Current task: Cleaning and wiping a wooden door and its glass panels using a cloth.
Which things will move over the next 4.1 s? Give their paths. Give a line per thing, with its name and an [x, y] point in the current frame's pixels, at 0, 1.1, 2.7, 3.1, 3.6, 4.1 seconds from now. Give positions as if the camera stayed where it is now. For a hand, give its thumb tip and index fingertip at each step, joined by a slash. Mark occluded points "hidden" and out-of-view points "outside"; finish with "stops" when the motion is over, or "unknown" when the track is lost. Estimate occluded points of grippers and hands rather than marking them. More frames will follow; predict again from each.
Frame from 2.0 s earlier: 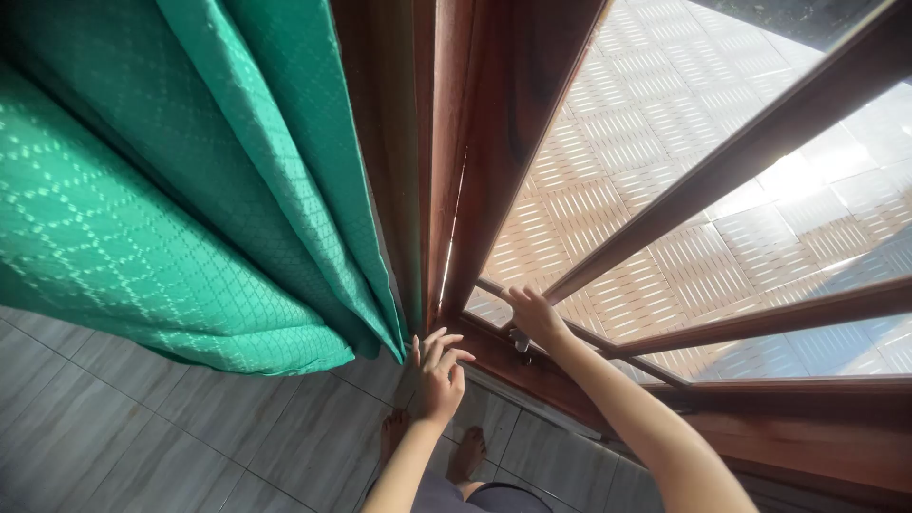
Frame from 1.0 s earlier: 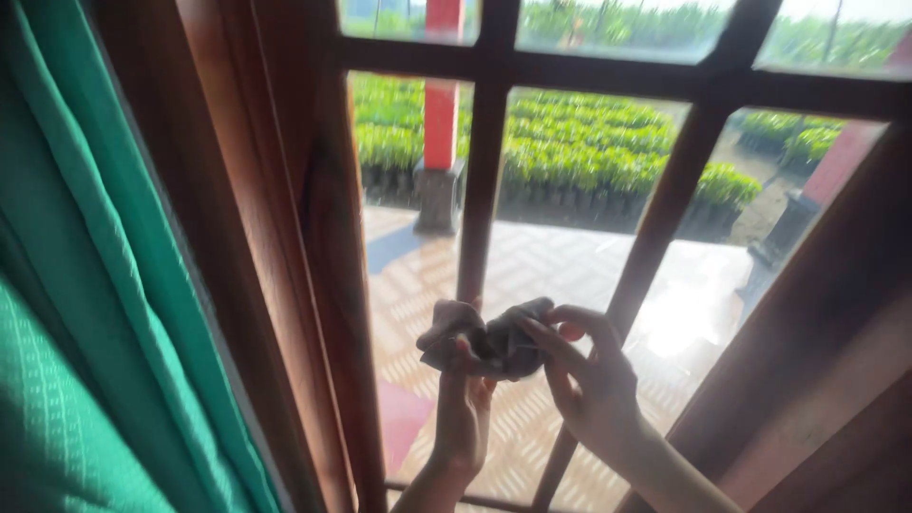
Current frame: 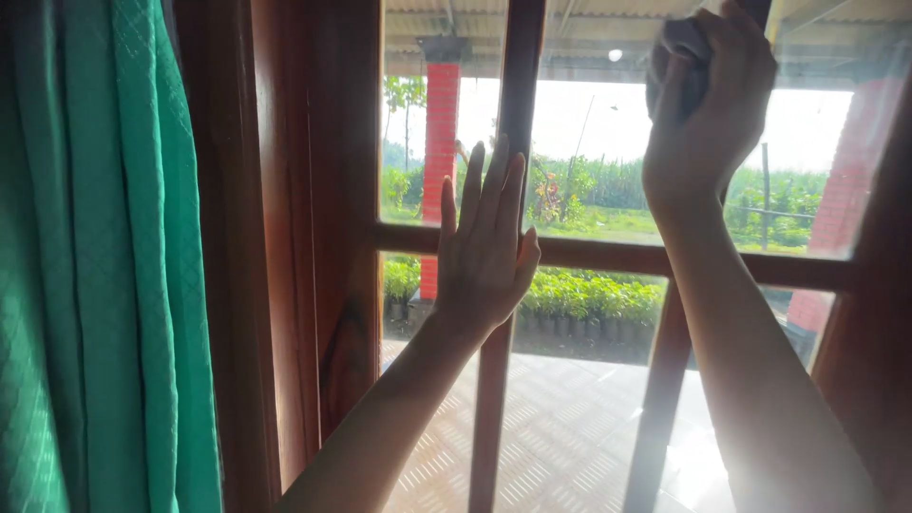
gray cleaning cloth: [678, 68] hidden hidden hidden [737, 198] [806, 220]
left hand: [529, 230]/[516, 157] [527, 188]/[520, 123] [685, 221]/[673, 154] [716, 230]/[703, 161] [712, 206]/[696, 156] [649, 249]/[645, 191]
right hand: [685, 63]/[712, 20] [628, 61]/[623, 58] [755, 93]/[756, 92] [715, 114]/[715, 114] [762, 189]/[759, 170] [822, 209]/[844, 198]

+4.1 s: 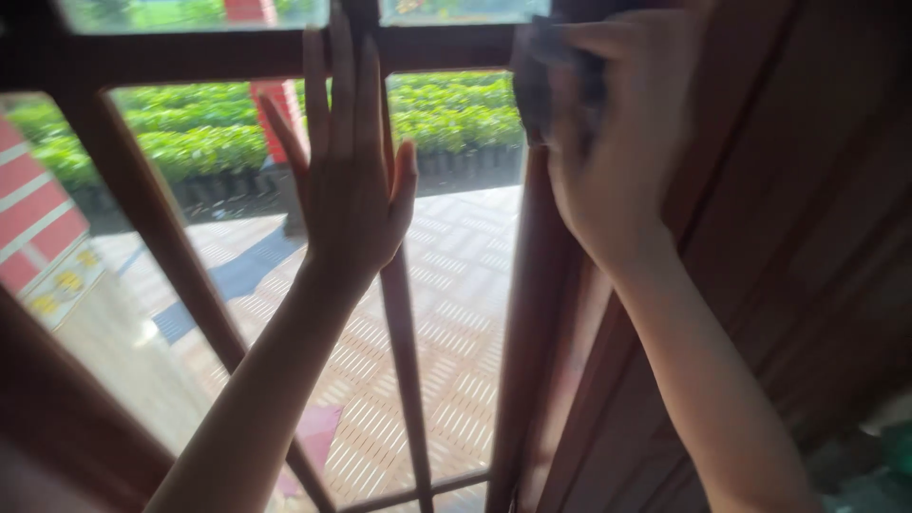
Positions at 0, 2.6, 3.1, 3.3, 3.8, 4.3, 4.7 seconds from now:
gray cleaning cloth: [556, 83] [796, 31] [705, 191] [808, 38] [645, 308] [602, 315] [779, 131]
right hand: [572, 64]/[593, 45] outside/[839, 2] [704, 189]/[731, 190] [805, 47]/[821, 30] [658, 315]/[629, 309] [620, 321]/[604, 312] [797, 139]/[784, 138]

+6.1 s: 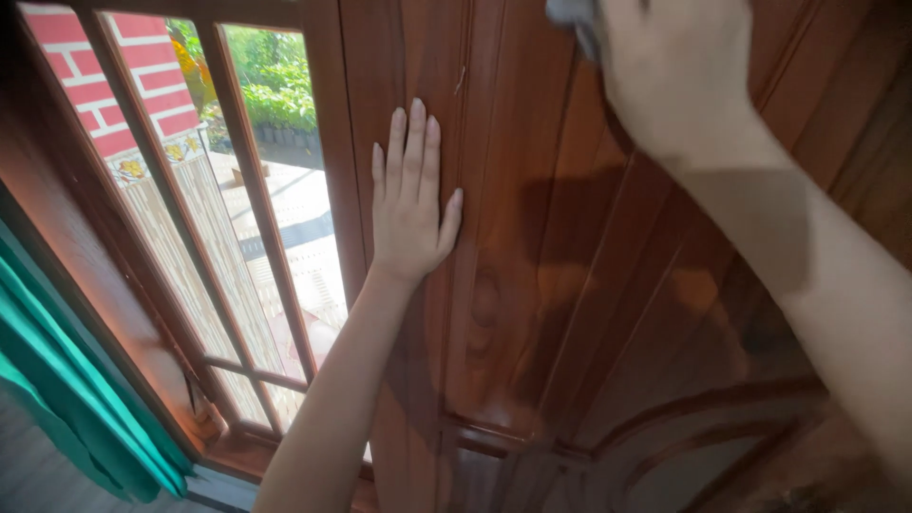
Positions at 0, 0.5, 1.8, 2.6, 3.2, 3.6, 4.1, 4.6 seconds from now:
gray cleaning cloth: [577, 20] [490, 352] [473, 432] [731, 100] [639, 257] [885, 20] [720, 232] outside
left hand: [455, 188]/[427, 123] [452, 194]/[426, 128] [462, 194]/[451, 158] [447, 206]/[463, 159] [455, 212]/[464, 167] [610, 211]/[640, 158] [710, 185]/[744, 74] [703, 186]/[768, 65]
right hand: [571, 45]/[560, 39] [511, 358]/[492, 338] [481, 440]/[468, 429] [756, 77]/[784, 57] [650, 264]/[658, 237] outside [712, 243]/[714, 217] outside

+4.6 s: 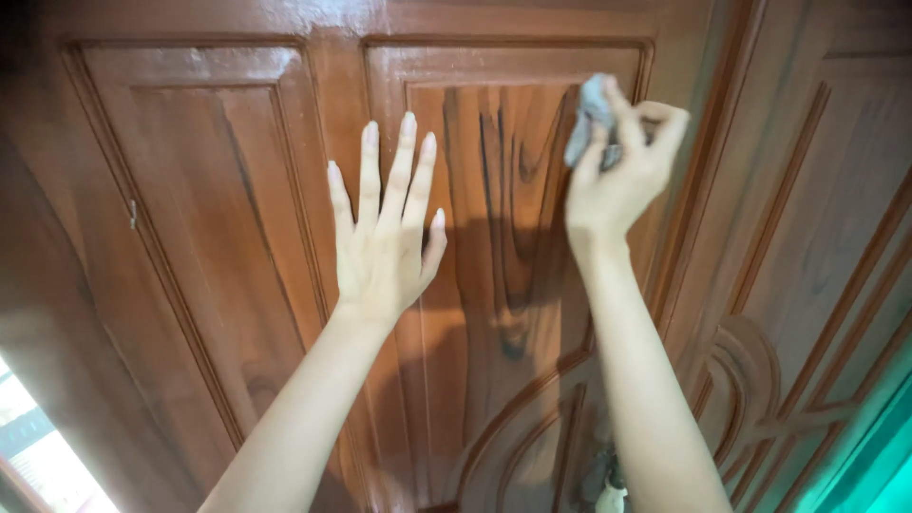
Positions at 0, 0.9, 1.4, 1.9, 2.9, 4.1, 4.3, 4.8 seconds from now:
gray cleaning cloth: [594, 123] [561, 151] [528, 226] [486, 313] [444, 464] [591, 378] [547, 431] [575, 381]
left hand: [434, 218]/[425, 139] [444, 228]/[436, 146] [408, 226]/[419, 153] [419, 259]/[414, 191] [438, 305]/[423, 246] [446, 311]/[439, 245] stops
right hand: [598, 125]/[597, 80] [552, 169]/[540, 131] [535, 236]/[532, 209] [499, 327]/[491, 320] [449, 476]/[447, 451] [584, 386]/[593, 385] [549, 424]/[557, 419] [590, 360]/[594, 368]

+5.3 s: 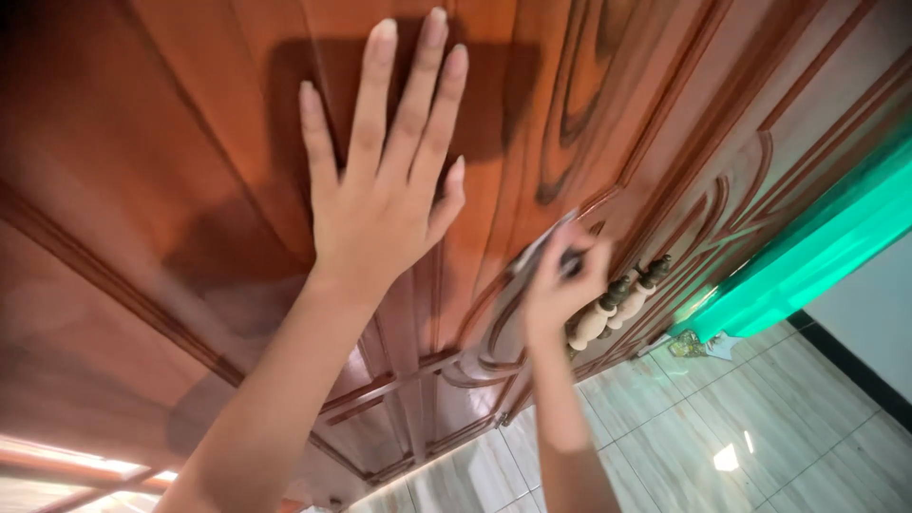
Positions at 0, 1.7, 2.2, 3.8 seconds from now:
gray cleaning cloth: [550, 252] [432, 378] [450, 275] outside
right hand: [561, 229]/[563, 248] [441, 356]/[443, 353] [439, 261]/[458, 250] outside

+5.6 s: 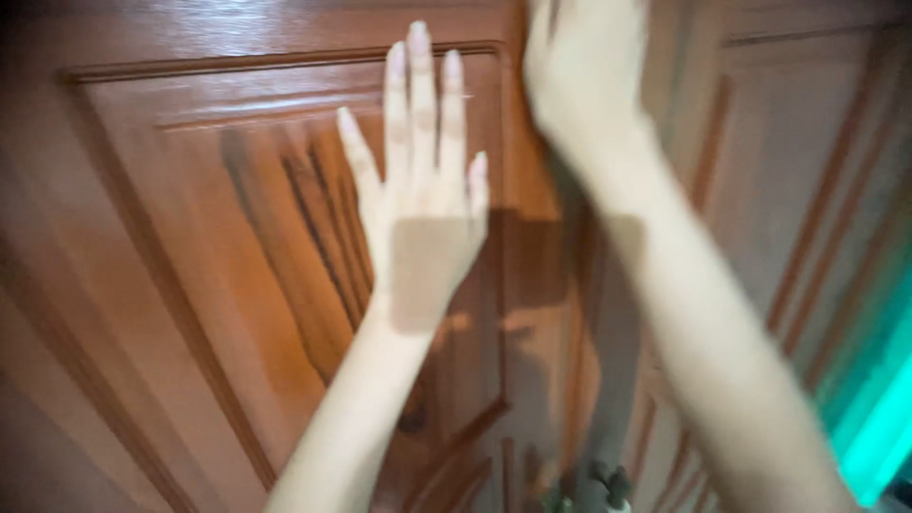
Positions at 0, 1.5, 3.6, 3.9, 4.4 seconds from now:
gray cleaning cloth: hidden outside hidden [496, 165] [517, 385]
left hand: [478, 149]/[446, 54] [415, 157]/[399, 61] [449, 155]/[422, 76] [439, 192]/[425, 115] [458, 323]/[437, 267]

